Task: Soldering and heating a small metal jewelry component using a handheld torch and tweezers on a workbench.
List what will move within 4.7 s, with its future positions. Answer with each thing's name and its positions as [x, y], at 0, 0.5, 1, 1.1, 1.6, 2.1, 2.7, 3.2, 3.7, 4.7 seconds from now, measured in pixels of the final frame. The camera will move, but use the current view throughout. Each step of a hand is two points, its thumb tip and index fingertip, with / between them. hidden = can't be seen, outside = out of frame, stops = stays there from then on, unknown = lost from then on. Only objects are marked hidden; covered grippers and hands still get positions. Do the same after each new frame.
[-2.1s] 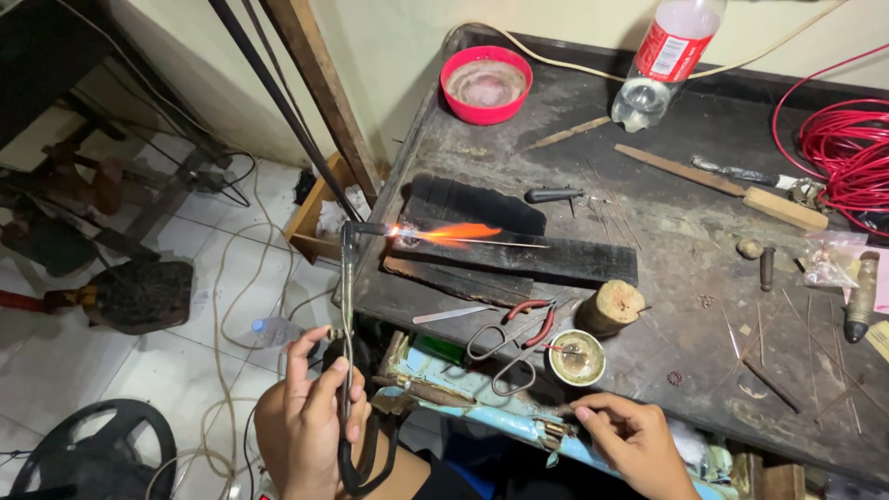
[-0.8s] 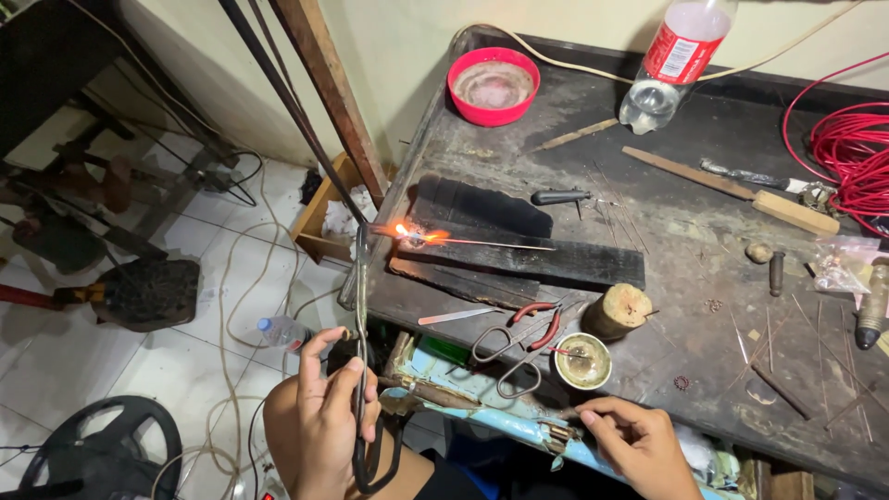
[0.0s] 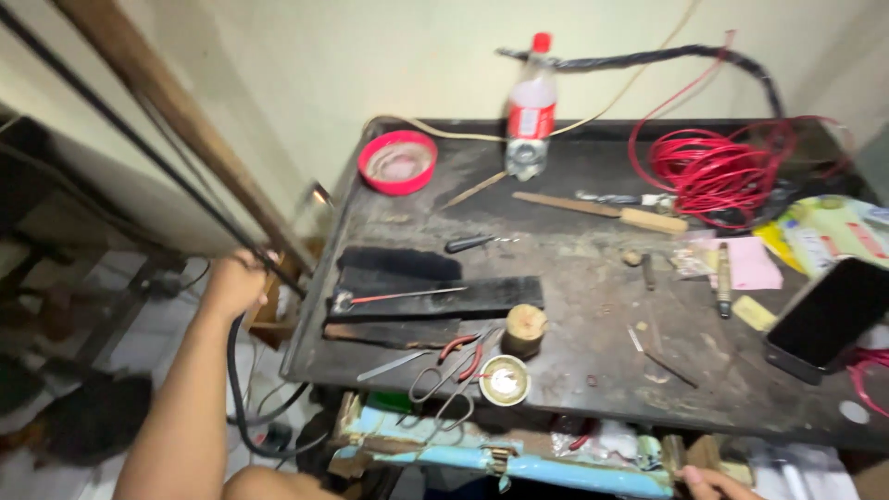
small round tin dish: [504, 381] [504, 381] [504, 381] [504, 381] [504, 381] [504, 381] [497, 380] [556, 384] [575, 245] [570, 245]
metal scissors: [451, 381] [451, 381] [451, 381] [451, 381] [451, 381] [451, 381] [451, 381] [451, 381] [451, 381] [438, 451]
left hand: [266, 267]/[274, 276] [267, 296]/[273, 305] [268, 299]/[274, 307] [280, 303]/[287, 310] [321, 262]/[324, 262] [274, 428]/[280, 428] [502, 484]/[502, 447] unknown
right hand: [689, 453]/[682, 458] [644, 483]/[653, 499] unknown

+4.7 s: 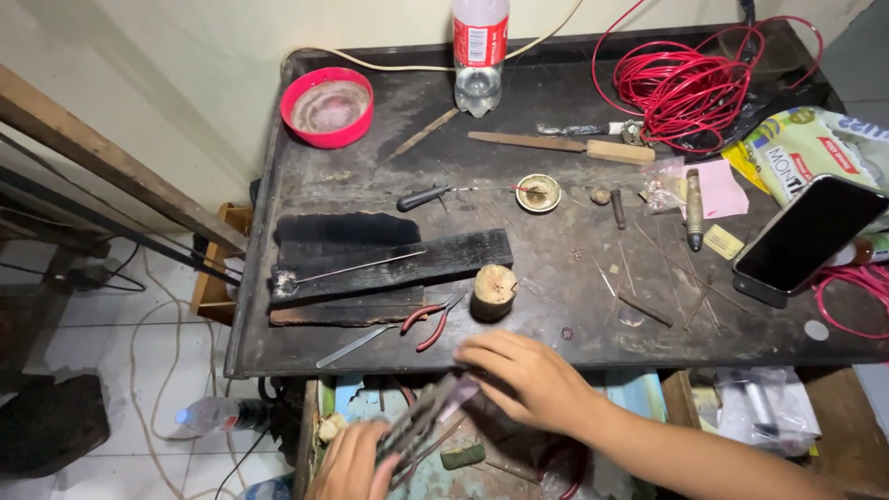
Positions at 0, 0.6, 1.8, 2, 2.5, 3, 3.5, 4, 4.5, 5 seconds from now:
metal scissors: [417, 428] hidden [372, 435] stops
red-handled pliers: [432, 318] [447, 412] [434, 466] [434, 466] [434, 466] [434, 466] [437, 462] [435, 461] [415, 408] [391, 344]
left hand: [395, 457]/[393, 432] [407, 395]/[455, 408] [370, 452]/[362, 436] [341, 442]/[337, 433] [346, 433]/[351, 438] [369, 441]/[366, 427] outside/[421, 472] [440, 454]/[421, 482] unknown
right hand: [473, 380]/[458, 356] [465, 475]/[454, 460] [606, 229]/[600, 207] [608, 231]/[605, 211] [564, 233]/[558, 223] [571, 258]/[561, 226] [584, 235]/[571, 222] [579, 268]/[566, 263] [551, 279]/[544, 287] [517, 251]/[510, 255]

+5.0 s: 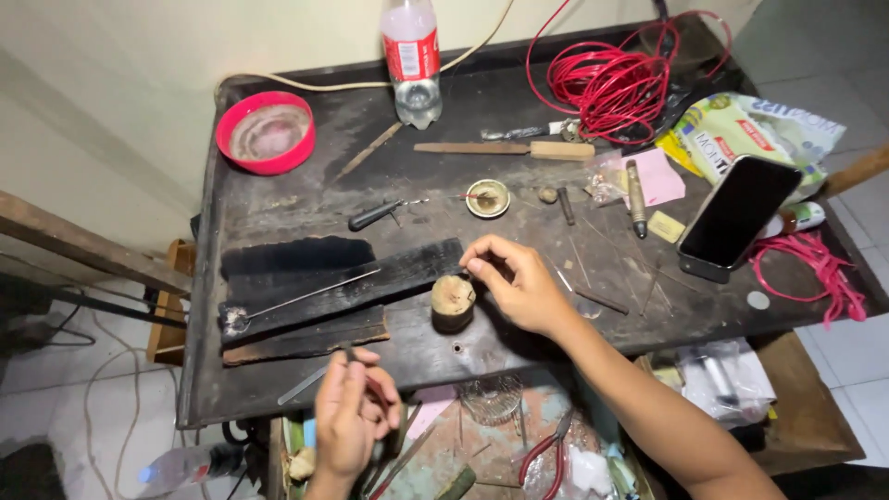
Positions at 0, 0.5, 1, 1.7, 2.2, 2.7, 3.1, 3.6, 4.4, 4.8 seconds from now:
red-handled pliers: [356, 372] [397, 382] [397, 374] [375, 381] [375, 381] [375, 381] [375, 381] [382, 387] [435, 314] [459, 312]
left hand: [361, 366]/[377, 363] [403, 377]/[415, 378] [409, 384]/[413, 353] [480, 313]/[451, 269] [488, 302]/[454, 281] [476, 291]/[446, 289] [473, 291]/[440, 286] [400, 396]/[380, 364] [443, 346]/[429, 291] [453, 330]/[452, 276]
right hand: [472, 263]/[466, 267] [466, 269]/[461, 273] [466, 274]/[465, 282] [479, 260]/[468, 260] [479, 257]/[469, 256] [483, 248]/[474, 247] [474, 257]/[466, 255] [474, 266]/[464, 270] [477, 270]/[471, 275] [479, 263]/[470, 260]

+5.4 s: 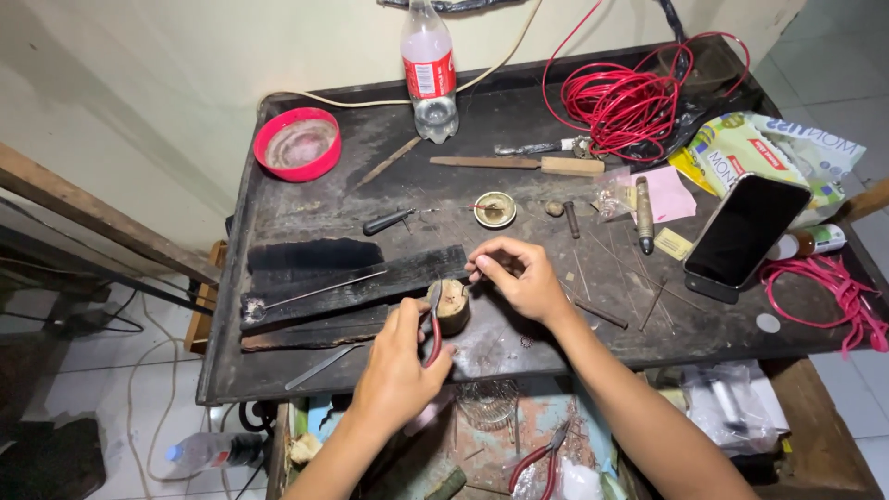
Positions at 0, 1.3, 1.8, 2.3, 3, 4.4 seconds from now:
red-handled pliers: [433, 322] [445, 305] [428, 321] [408, 324] [436, 299] [439, 306]
left hand: [444, 348]/[430, 314] [448, 316]/[437, 278] [436, 350]/[421, 315] [419, 352]/[406, 319] [449, 327]/[430, 285] [450, 332]/[436, 291]
right hand: [477, 261]/[472, 261] [479, 249]/[471, 247] [456, 273]/[453, 263] [450, 271]/[449, 262] [453, 270]/[457, 251] [458, 277]/[467, 252]

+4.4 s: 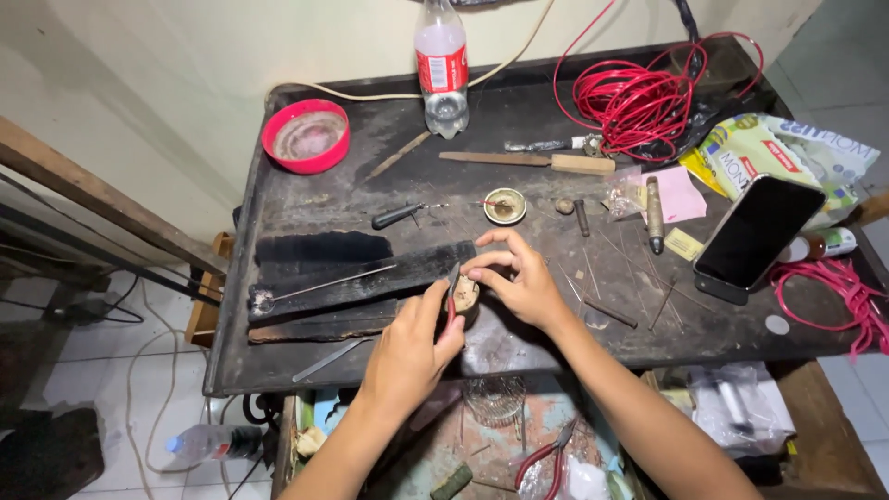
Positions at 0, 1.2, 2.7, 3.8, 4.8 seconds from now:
red-handled pliers: [451, 300] [434, 281] [456, 325] [456, 313] [453, 299]
left hand: [462, 327]/[448, 286] [445, 301]/[428, 263] [449, 307]/[470, 325] [447, 290]/[469, 318] [468, 317]/[454, 276]
right hand: [470, 272]/[479, 247] [470, 278]/[472, 260] [468, 274]/[455, 267] [466, 273]/[454, 265] [472, 275]/[465, 259]

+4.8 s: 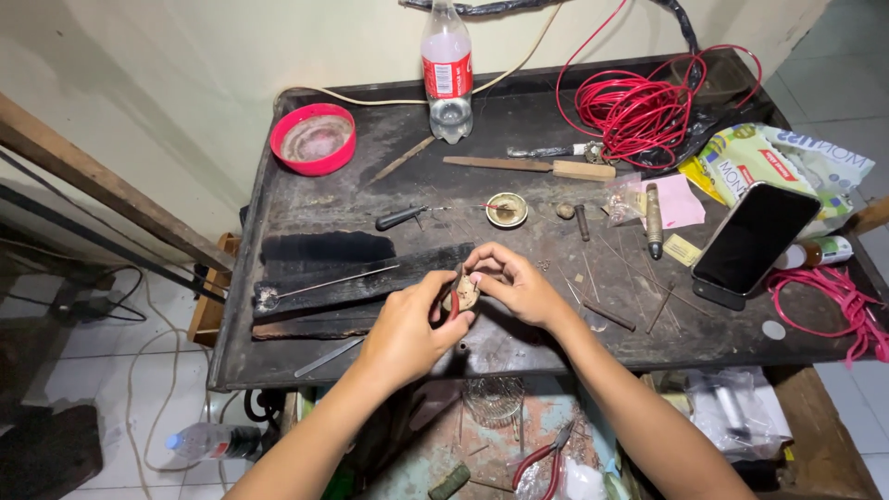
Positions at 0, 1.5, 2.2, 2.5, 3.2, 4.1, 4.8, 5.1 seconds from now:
red-handled pliers: [454, 297] [458, 296] [416, 263] [417, 247] [446, 288] [451, 289] [447, 281] [442, 273]
left hand: [468, 316]/[456, 275] [466, 324]/[455, 290] [443, 291]/[425, 253] [433, 274]/[422, 242] [443, 292]/[447, 271] [450, 307]/[451, 270] [438, 289]/[444, 258] [428, 284]/[437, 257]
right hand: [473, 275]/[467, 259] [475, 278]/[475, 219] [473, 277]/[468, 226] [473, 277]/[465, 227] [474, 276]/[465, 231] stops

